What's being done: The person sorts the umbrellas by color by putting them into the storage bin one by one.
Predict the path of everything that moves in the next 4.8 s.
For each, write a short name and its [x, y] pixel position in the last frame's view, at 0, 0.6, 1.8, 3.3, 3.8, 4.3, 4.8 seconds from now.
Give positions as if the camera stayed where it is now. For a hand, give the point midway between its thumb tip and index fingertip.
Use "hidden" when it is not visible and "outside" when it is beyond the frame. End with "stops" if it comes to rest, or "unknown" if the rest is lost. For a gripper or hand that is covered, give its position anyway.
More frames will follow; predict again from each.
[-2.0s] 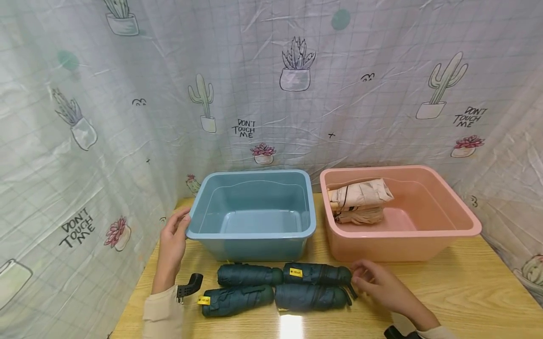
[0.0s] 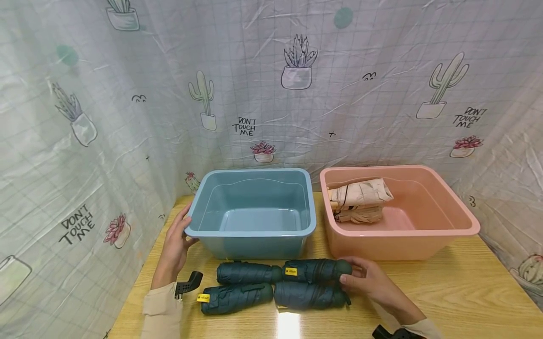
dark green folded umbrella: [317, 270] [316, 269] [312, 261] [277, 192] [263, 188] [253, 194] [249, 198]
right hand: [339, 271] [334, 267] [333, 261] [294, 180] [273, 175] [255, 182] [249, 188]

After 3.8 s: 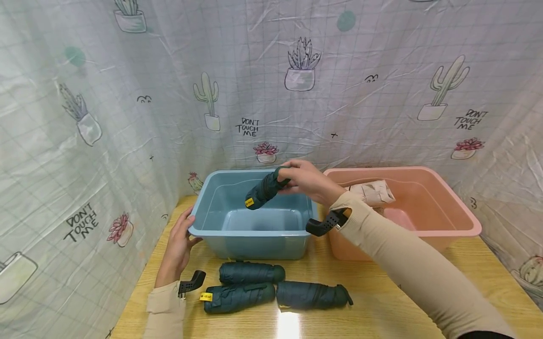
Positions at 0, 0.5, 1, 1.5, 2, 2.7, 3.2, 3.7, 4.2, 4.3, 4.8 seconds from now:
dark green folded umbrella: [267, 188] [256, 194] [253, 198] [259, 201] [265, 205] [270, 212] stops
right hand: [277, 176] [259, 182] [253, 189] [267, 186] [270, 190] [266, 192] [271, 222] [275, 269] [277, 269] [275, 270] [272, 278]

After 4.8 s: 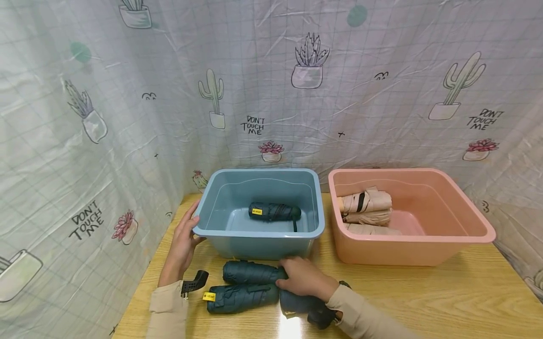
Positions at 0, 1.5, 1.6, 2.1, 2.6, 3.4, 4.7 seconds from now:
dark green folded umbrella: [255, 273] [248, 270] [248, 270] [249, 271] [252, 270] [260, 261] [265, 208]
right hand: [276, 279] [261, 266] [261, 266] [262, 270] [262, 271] [275, 257] [290, 195]

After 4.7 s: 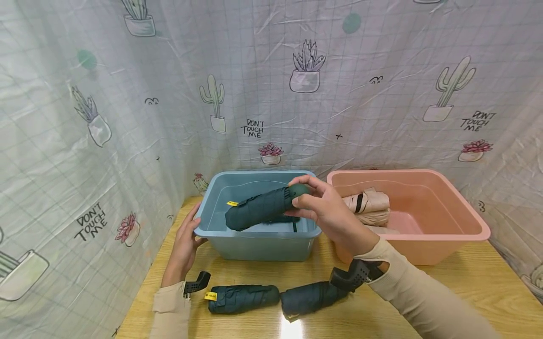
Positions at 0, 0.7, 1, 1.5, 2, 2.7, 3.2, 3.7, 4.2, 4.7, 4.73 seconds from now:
dark green folded umbrella: [266, 207] [262, 184] [261, 184] [260, 187] [263, 192] [269, 197] [274, 204] [283, 227] stops
right hand: [289, 194] [276, 173] [273, 174] [268, 178] [270, 182] [281, 183] [282, 181] [279, 178] [278, 206] [266, 263] [265, 267]

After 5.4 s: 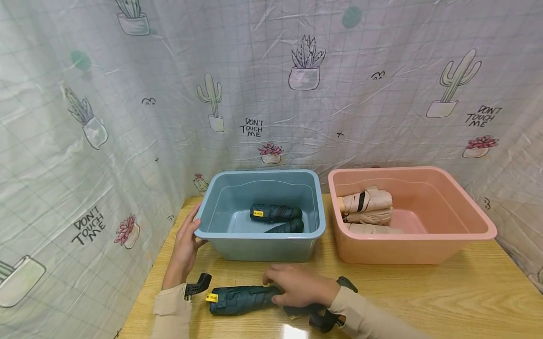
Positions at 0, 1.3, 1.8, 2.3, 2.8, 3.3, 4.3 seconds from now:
dark green folded umbrella: [244, 300] [241, 291] [243, 283] [248, 283] [251, 282] [256, 277] [265, 254]
right hand: [266, 294] [256, 288] [254, 274] [259, 274] [262, 273] [267, 267] [281, 238]

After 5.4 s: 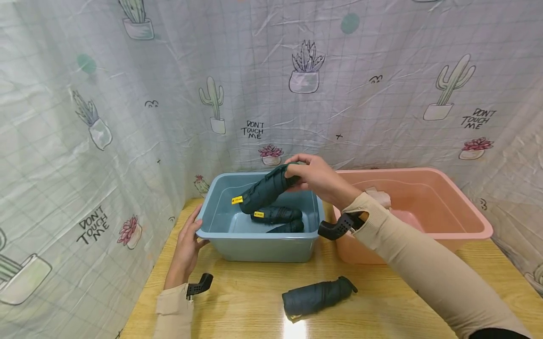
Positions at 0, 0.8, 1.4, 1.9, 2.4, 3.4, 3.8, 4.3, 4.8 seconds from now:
dark green folded umbrella: [269, 188] [266, 186] [264, 194] [269, 198] [274, 201] stops
right hand: [282, 170] [274, 174] [268, 184] [277, 186] [278, 187] [285, 202] [297, 250] [319, 282] [334, 290]

